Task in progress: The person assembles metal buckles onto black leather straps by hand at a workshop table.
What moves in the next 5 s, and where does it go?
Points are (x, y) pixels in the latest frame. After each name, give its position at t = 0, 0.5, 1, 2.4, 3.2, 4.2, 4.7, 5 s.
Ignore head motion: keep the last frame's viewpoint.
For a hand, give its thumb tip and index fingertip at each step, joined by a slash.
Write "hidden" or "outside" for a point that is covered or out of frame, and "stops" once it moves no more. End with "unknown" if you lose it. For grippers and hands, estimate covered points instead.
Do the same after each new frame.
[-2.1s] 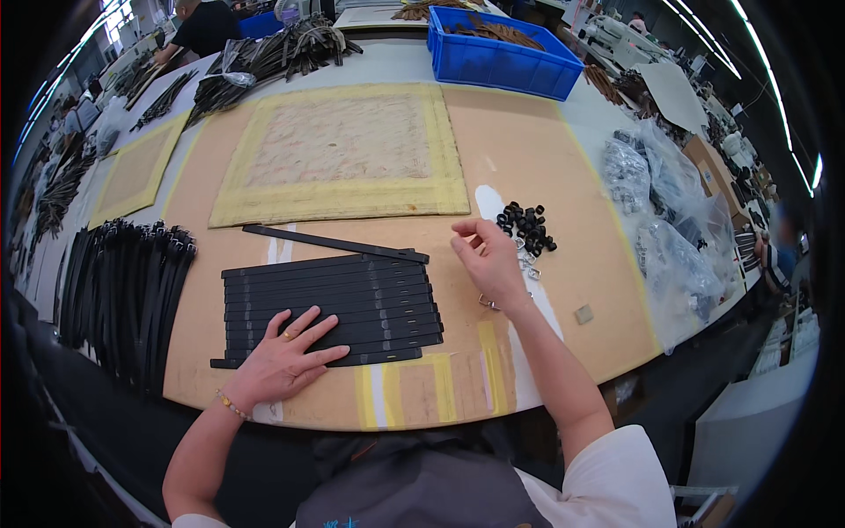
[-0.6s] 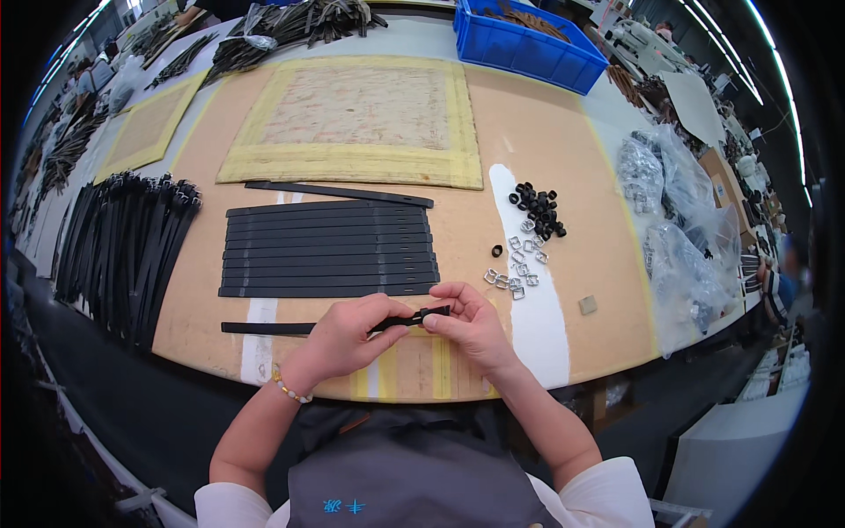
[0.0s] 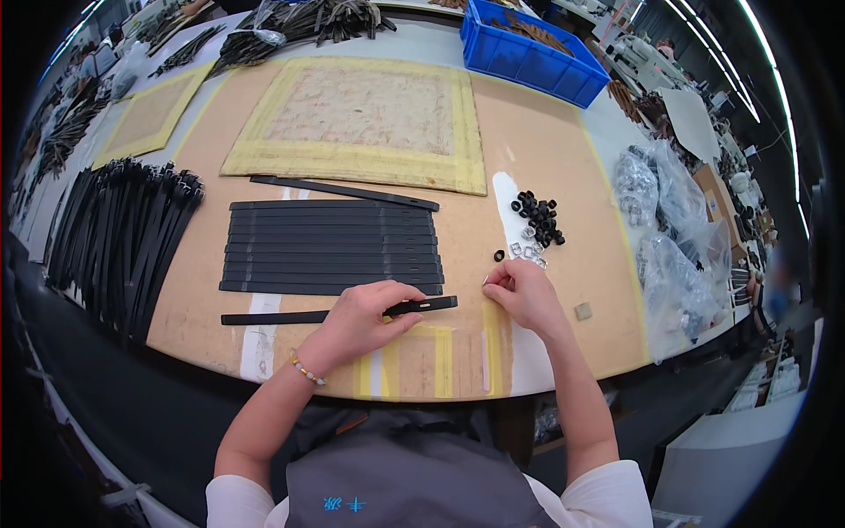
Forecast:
silver metal buckle: (487, 282) (453, 291) (417, 304) (418, 316) (427, 292) hidden hidden hidden
left hand: (416, 317)/(420, 296) (418, 309)/(414, 293) (418, 314)/(414, 298) (414, 328)/(408, 311) (410, 309)/(405, 290) (413, 324)/(409, 303) stops
right hand: (489, 289)/(496, 286) (464, 280)/(463, 283) (429, 308)/(431, 299) (431, 320)/(433, 312) (458, 280)/(443, 278) (422, 308)/(423, 314) stops

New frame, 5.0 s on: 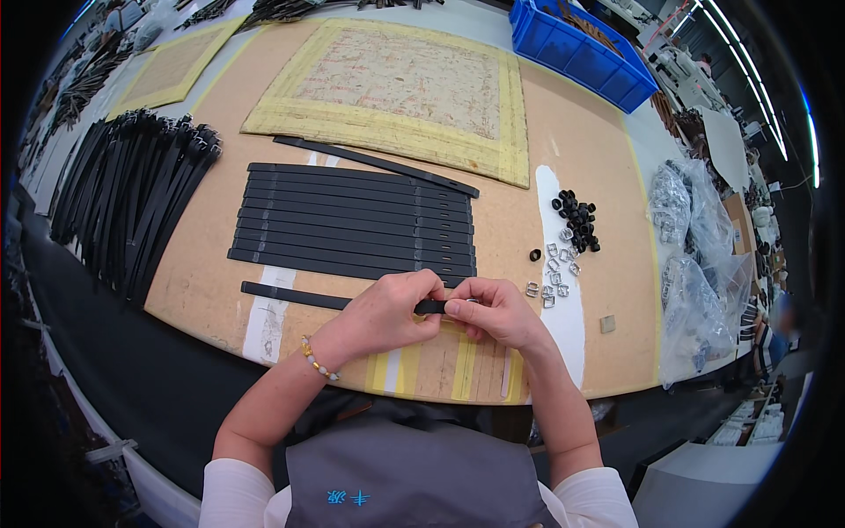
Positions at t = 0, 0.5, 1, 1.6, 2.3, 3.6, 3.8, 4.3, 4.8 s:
black leather strap: (349, 304) (353, 305) (357, 316) (367, 317) stops
black leather strap: (347, 271) (347, 271) (347, 271) (345, 278) (351, 275) (354, 283) (351, 283) stops
silver metal buckle: hidden hidden hidden hidden hidden (489, 296) (490, 300) (455, 291) (449, 283)
black keeper loop: (535, 255) (535, 255) (513, 264) (485, 274) (481, 270) (429, 289) (427, 290) hidden hidden
left hand: (436, 317)/(435, 297) (433, 321)/(449, 292) (435, 327)/(447, 316) (423, 295)/(420, 283) (443, 275)/(441, 263) (450, 299)/(451, 280) (446, 303)/(447, 285) (448, 307)/(445, 286) (451, 300)/(447, 280)
right hand: (447, 304)/(447, 309) (443, 308)/(442, 312) (506, 268)/(507, 275) (485, 277)/(482, 269) (484, 269)/(486, 258) (499, 301)/(503, 296) (493, 302)/(496, 295) (461, 302)/(463, 289) (450, 285)/(457, 269)

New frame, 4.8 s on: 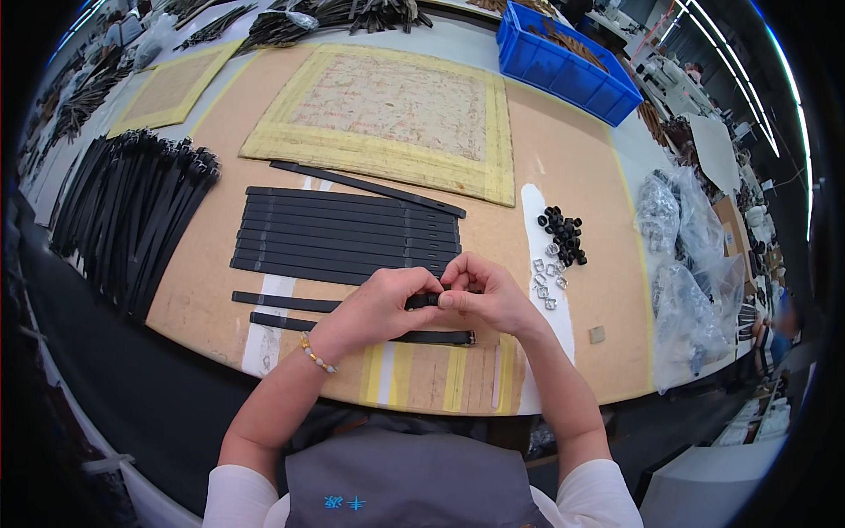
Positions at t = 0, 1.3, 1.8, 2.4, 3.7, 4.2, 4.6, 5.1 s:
black leather strap: (343, 306) (350, 306) (351, 308) (356, 308) (363, 326) stops
silver metal buckle: (438, 300) hidden hidden (471, 299) (471, 333) stops
black keeper loop: hidden hidden hidden hidden hidden (486, 258) (459, 277) (431, 290)
left hand: (441, 315)/(436, 297) (434, 316)/(431, 296) (434, 317)/(431, 298) (433, 318)/(442, 289) (426, 306)/(421, 296) (420, 306)/(416, 295) (422, 286)/(415, 274) (437, 304)/(440, 279)
right hand: (440, 302)/(446, 286) (444, 303)/(446, 306) (444, 303)/(447, 305) (440, 302)/(446, 307) (531, 225)/(535, 223) (490, 255)/(485, 249) (463, 277)/(462, 268) (441, 289)/(449, 276)

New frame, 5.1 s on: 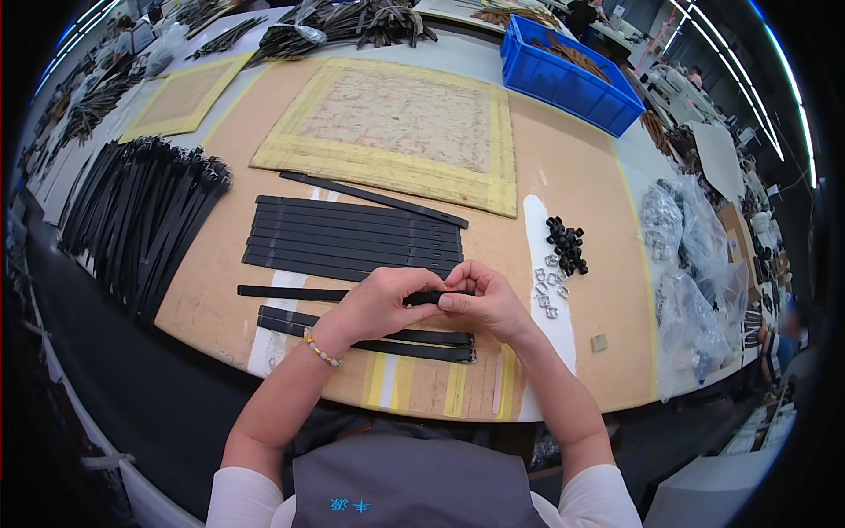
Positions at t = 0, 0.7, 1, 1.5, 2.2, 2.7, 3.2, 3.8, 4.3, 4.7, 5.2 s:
black leather strap: (347, 296) (356, 297) (355, 299) (350, 298) (346, 295) (348, 301) (353, 306) (357, 297) (358, 305) stops
silver metal buckle: hidden (519, 332) (518, 332) (496, 314) (468, 293) (445, 311) (445, 313) (459, 302) (459, 312) hidden hidden
black keeper loop: (433, 297) (426, 296) (425, 298) (419, 293) (415, 295) (419, 309) hidden hidden hidden hidden hidden
left hand: (438, 311)/(442, 286) (434, 307)/(429, 292) (434, 309)/(430, 293) (435, 303)/(430, 286) (436, 304)/(429, 286) (434, 320)/(434, 302) (442, 326)/(440, 309) (444, 311)/(440, 293) (446, 324)/(450, 306) (445, 328)/(444, 307) (440, 324)/(437, 307)
right hand: (443, 296)/(450, 283) (523, 340)/(515, 328) (524, 337)/(520, 325) (491, 307)/(493, 309) (475, 293)/(474, 292) (454, 313)/(454, 308) (444, 316)/(454, 304) (463, 298)/(463, 287) (462, 305)/(454, 294) (451, 313)/(447, 314) (452, 314)/(449, 316)

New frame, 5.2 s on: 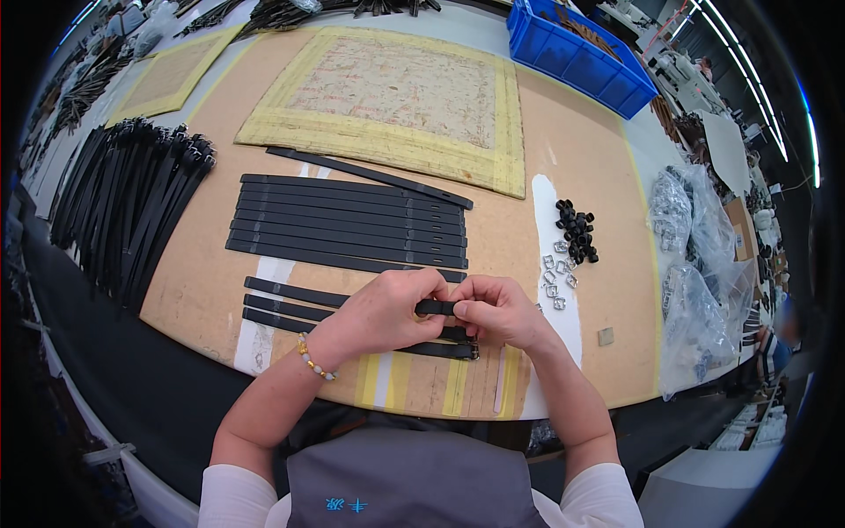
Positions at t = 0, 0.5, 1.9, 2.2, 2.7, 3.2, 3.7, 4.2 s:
black leather strap: (371, 174) (371, 174) (371, 174) (372, 176) (360, 164) (366, 234) (379, 283) (370, 278)
black keeper loop: hidden hidden hidden hidden (499, 241) (485, 242) (458, 278) (460, 274)
left hand: (440, 317)/(438, 299) (440, 320)/(438, 302) (428, 326)/(421, 314) (429, 218)/(428, 211) (422, 181)/(416, 172) (437, 239)/(442, 220) (460, 291)/(465, 268) (447, 284)/(443, 265)
right hand: (453, 306)/(450, 307) (450, 309)/(447, 306) (553, 227)/(558, 231) (539, 225)/(544, 225) (505, 239)/(507, 232) (498, 242)/(496, 235) (469, 276)/(468, 254) (532, 257)/(543, 251)

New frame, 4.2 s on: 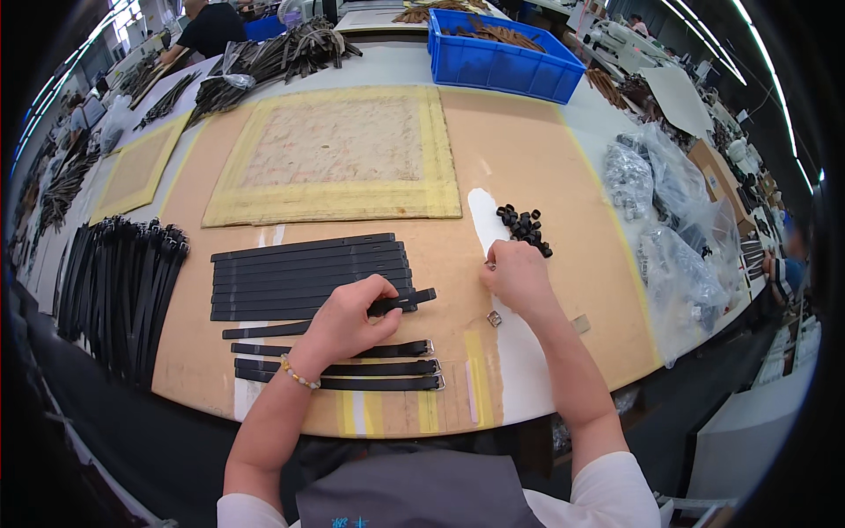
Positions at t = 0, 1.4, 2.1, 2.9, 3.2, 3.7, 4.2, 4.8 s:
silver metal buckle: (490, 265) (440, 313) (416, 328) (415, 300) (424, 316) hidden hidden hidden
black keeper loop: (407, 302) (386, 317) (392, 331) (384, 310) hidden hidden hidden hidden
left hand: (397, 314)/(390, 298) (402, 324)/(400, 306) (410, 341)/(406, 322) (403, 319)/(397, 299) (409, 329)/(407, 310) (411, 336)/(404, 316) stops
right hand: (485, 268)/(495, 259) (445, 312)/(448, 308) (424, 335)/(427, 323) (452, 281)/(435, 281) (428, 308)/(419, 302) (413, 323)/(420, 325) stops

